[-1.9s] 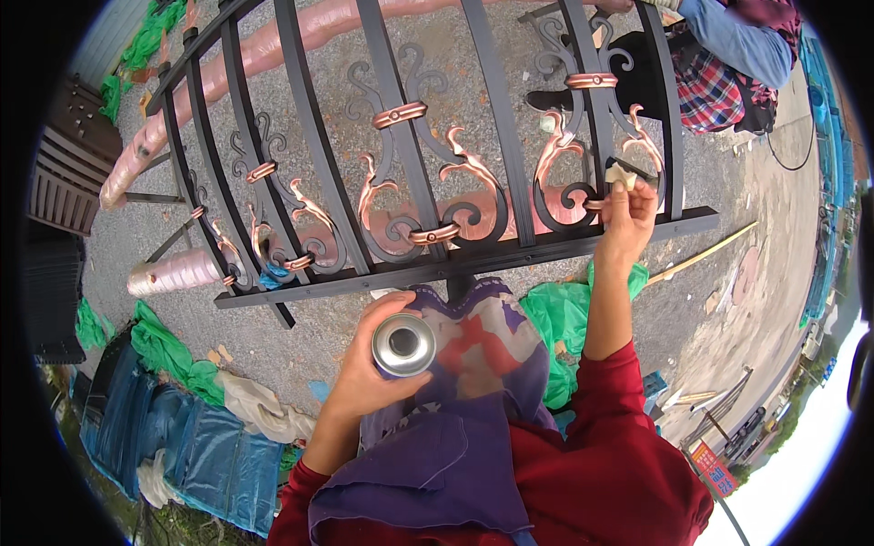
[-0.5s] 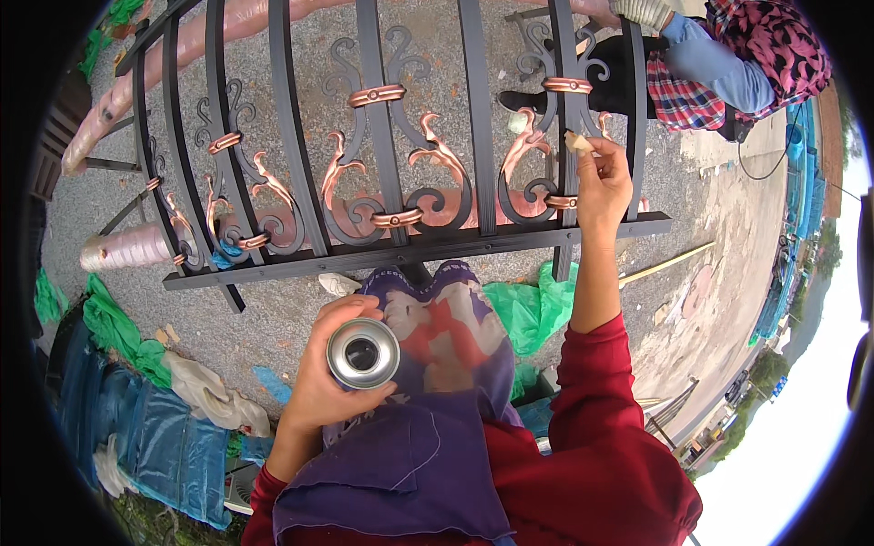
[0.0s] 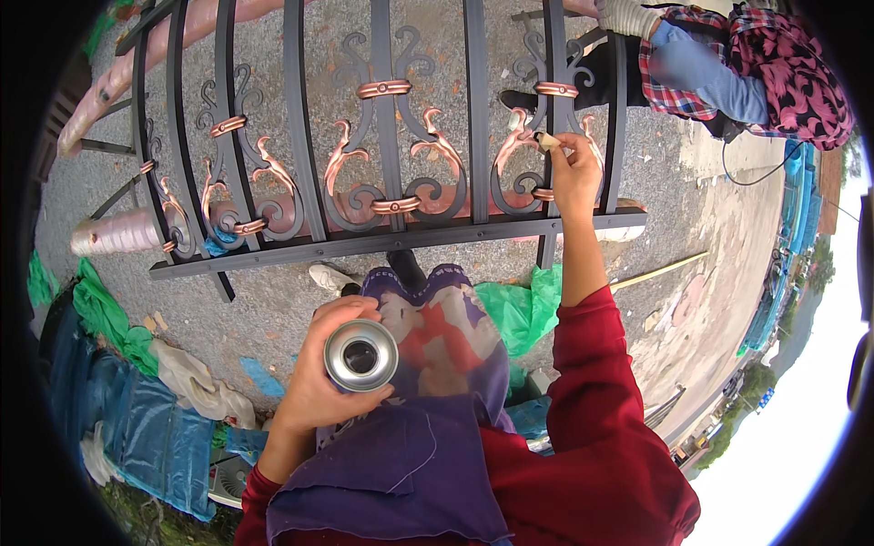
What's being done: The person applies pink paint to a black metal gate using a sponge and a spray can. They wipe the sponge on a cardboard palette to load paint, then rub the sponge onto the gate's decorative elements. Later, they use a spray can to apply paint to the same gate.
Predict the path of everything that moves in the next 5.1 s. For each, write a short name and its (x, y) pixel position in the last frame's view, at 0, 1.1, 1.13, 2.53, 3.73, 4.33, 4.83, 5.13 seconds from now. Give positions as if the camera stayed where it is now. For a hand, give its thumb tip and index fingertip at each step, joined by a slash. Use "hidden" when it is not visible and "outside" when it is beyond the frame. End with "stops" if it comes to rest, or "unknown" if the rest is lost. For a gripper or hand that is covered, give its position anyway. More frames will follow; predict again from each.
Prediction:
spray can: (361, 355) (362, 350) (362, 350) (367, 343) (369, 334) stops
small yellow sponge: (546, 141) (535, 137) (533, 137) (524, 137) (531, 132) (525, 132) (538, 132) (538, 135)
left hand: (390, 390)/(363, 310) (392, 383)/(362, 305) (393, 383)/(362, 304) (397, 379)/(369, 297) (398, 373)/(369, 289) stops
right hand: (556, 149)/(558, 141) (546, 141)/(544, 134) (543, 142)/(541, 135) (538, 135)/(532, 130) (542, 129)/(537, 125) (540, 130)/(535, 124) (546, 132)/(541, 126) (548, 135)/(544, 129)

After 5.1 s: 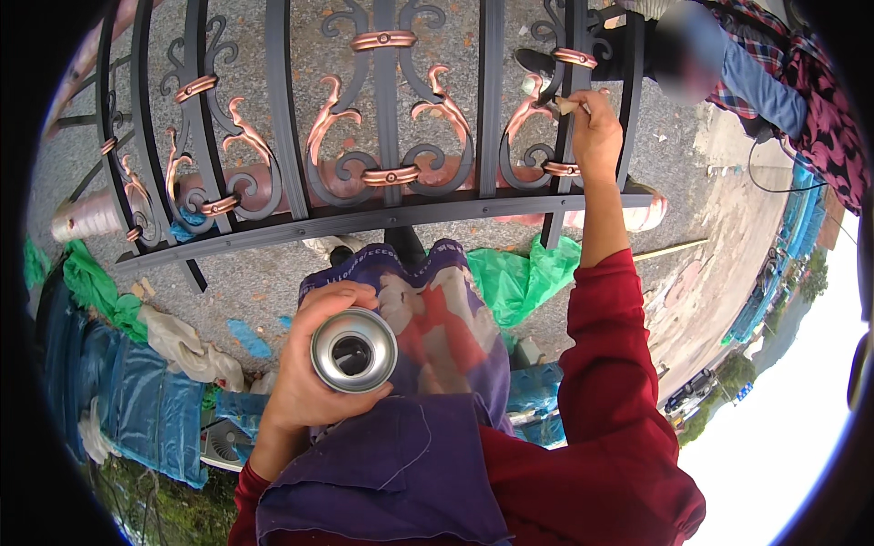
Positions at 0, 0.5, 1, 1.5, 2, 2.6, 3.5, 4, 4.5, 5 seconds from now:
spray can: (354, 351) (353, 362) (334, 394) (304, 424) (297, 425) (313, 423) (291, 431) (226, 452) (166, 435) (106, 409)
small yellow sponge: (567, 105) (574, 99) (472, 177) (500, 113) (482, 80) (463, 82) (274, 282) (173, 397) (117, 392) (66, 369)
left hand: (389, 393)/(352, 297) (388, 398)/(354, 312) (364, 418)/(330, 354) (336, 445)/(294, 394) (329, 445)/(283, 395) (345, 443)/(304, 392) (323, 450)/(269, 397) (258, 465)/(189, 422) (189, 459)/(127, 391) (112, 427)/(76, 368)
right hand: (579, 107)/(575, 100) (583, 104)/(583, 96) (478, 185)/(482, 179) (494, 121)/(497, 116) (480, 86)/(483, 84) (470, 89)/(470, 87) (287, 299)/(302, 297) (189, 400)/(194, 396) (139, 364)/(130, 351) (76, 257)/(67, 267)

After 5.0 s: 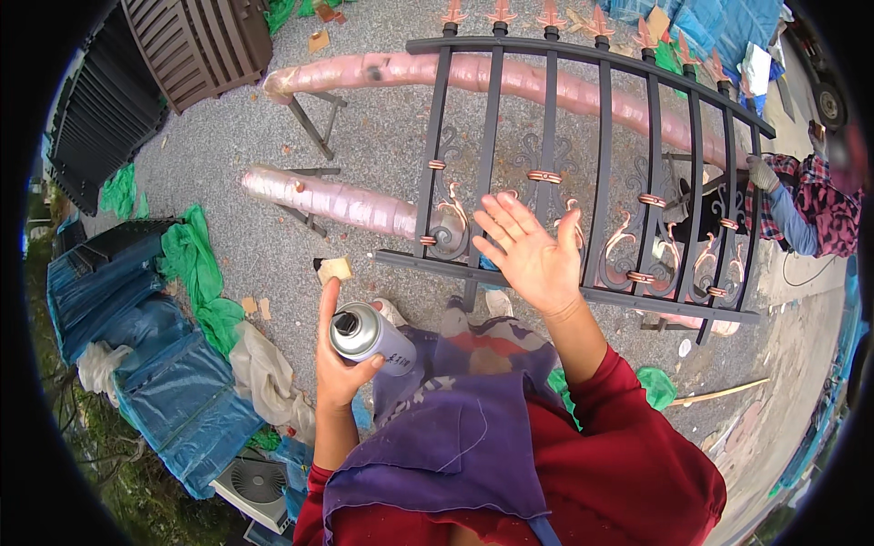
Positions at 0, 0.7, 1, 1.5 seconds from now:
spray can: (371, 339) (232, 260) (224, 223) (229, 184)
small yellow sponge: (333, 269) (221, 207) (218, 175) (229, 136)
black metal gate with copper ornaments: (651, 199) (668, 205) (672, 218) (671, 217)
left hand: (383, 356)/(330, 282) (230, 270)/(222, 222) (221, 227)/(216, 192) (225, 185)/(225, 152)
right hand: (573, 206)/(508, 201) (439, 134)/(459, 127) (442, 109)/(464, 107) (436, 102)/(452, 98)

